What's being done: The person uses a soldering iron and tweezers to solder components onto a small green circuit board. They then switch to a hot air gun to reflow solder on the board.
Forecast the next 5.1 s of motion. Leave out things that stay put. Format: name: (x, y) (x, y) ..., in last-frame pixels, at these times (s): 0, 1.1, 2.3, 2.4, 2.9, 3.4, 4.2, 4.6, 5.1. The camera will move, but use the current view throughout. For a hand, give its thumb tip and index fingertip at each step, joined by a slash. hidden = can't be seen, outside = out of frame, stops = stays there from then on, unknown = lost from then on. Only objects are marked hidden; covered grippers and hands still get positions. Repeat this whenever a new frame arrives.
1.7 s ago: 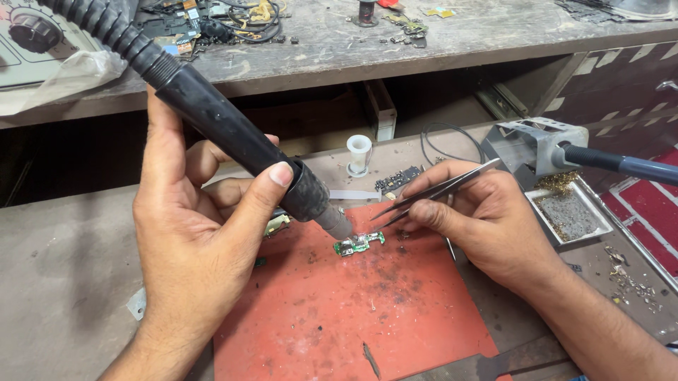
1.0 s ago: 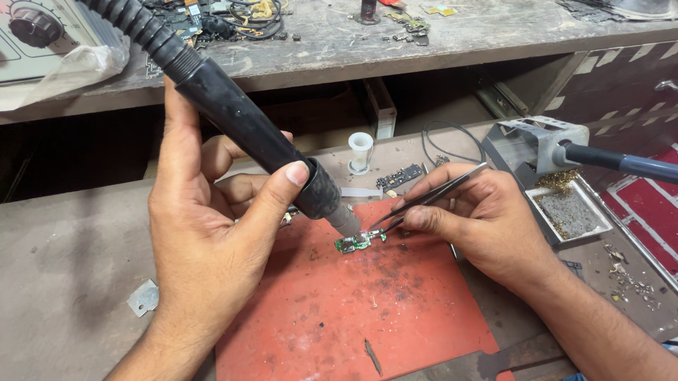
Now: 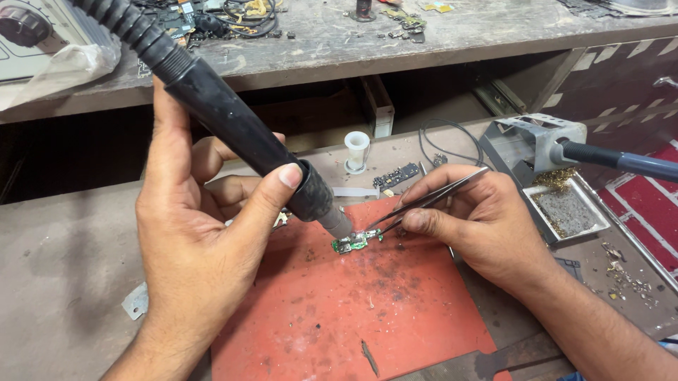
black hot air gun: (248, 137) (254, 150) (255, 150) (254, 147) (251, 145) (252, 145) (260, 147) (267, 150) (265, 151)
left hand: (285, 175)/(165, 68) (289, 176)/(165, 79) (289, 175)/(168, 79) (288, 175)/(165, 77) (284, 173)/(158, 77) (288, 172)/(164, 71) (293, 173)/(169, 77) (298, 175)/(176, 79) (299, 176)/(177, 80)

